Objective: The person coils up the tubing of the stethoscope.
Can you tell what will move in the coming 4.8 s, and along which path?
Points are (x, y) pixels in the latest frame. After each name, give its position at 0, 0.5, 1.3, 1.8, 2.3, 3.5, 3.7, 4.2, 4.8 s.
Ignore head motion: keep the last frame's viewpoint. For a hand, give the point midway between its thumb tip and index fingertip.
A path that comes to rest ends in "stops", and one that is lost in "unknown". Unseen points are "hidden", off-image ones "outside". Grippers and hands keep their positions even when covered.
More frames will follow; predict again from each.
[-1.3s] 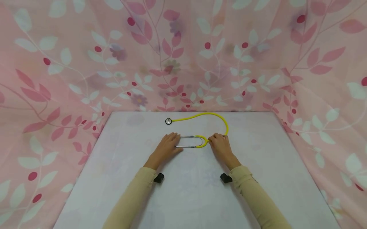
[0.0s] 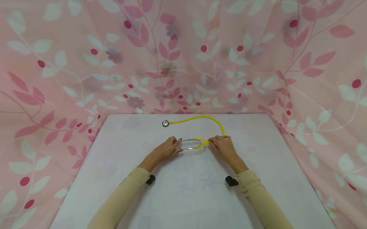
yellow stethoscope: (200, 137) (200, 139) (199, 137) (195, 142) (193, 142) (190, 133) (186, 132) (186, 138) (187, 139)
left hand: (180, 146) (177, 145) (176, 147) (182, 150) (185, 147) (183, 137) (180, 134) (175, 136) (180, 143)
right hand: (208, 143) (210, 144) (210, 136) (196, 140) (187, 141) (185, 147) (186, 151) (183, 154) (183, 132)

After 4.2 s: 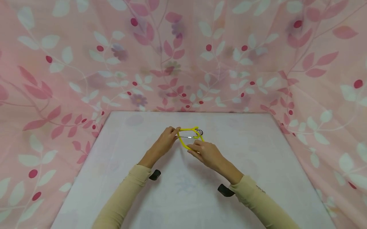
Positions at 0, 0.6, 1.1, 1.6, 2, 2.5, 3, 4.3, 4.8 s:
yellow stethoscope: (189, 135) (190, 137) (194, 139) (193, 139) (193, 139) (195, 132) (191, 130) (191, 139) (196, 141)
left hand: (178, 134) (183, 140) (187, 144) (187, 144) (186, 143) (184, 137) (180, 133) (186, 141) (190, 145)
right hand: (186, 151) (186, 130) (190, 127) (191, 127) (191, 129) (190, 138) (185, 145) (191, 138) (194, 131)

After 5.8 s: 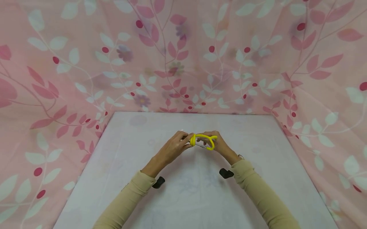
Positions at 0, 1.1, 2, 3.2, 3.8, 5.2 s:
yellow stethoscope: (198, 139) (193, 130) (194, 136) (199, 142) (197, 138) (191, 135)
left hand: (192, 142) (185, 131) (187, 137) (191, 145) (190, 140) (183, 134)
right hand: (197, 138) (192, 149) (194, 144) (198, 134) (198, 138) (189, 156)

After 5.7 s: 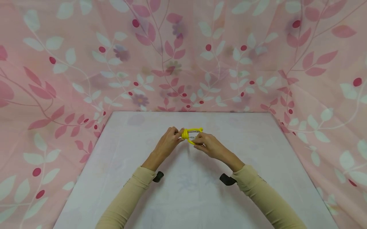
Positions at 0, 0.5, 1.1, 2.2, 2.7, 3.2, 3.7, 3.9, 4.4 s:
right hand: (191, 146) (191, 141) (195, 139) (201, 137) (201, 136) (201, 139) (202, 139) (203, 139) (203, 134)

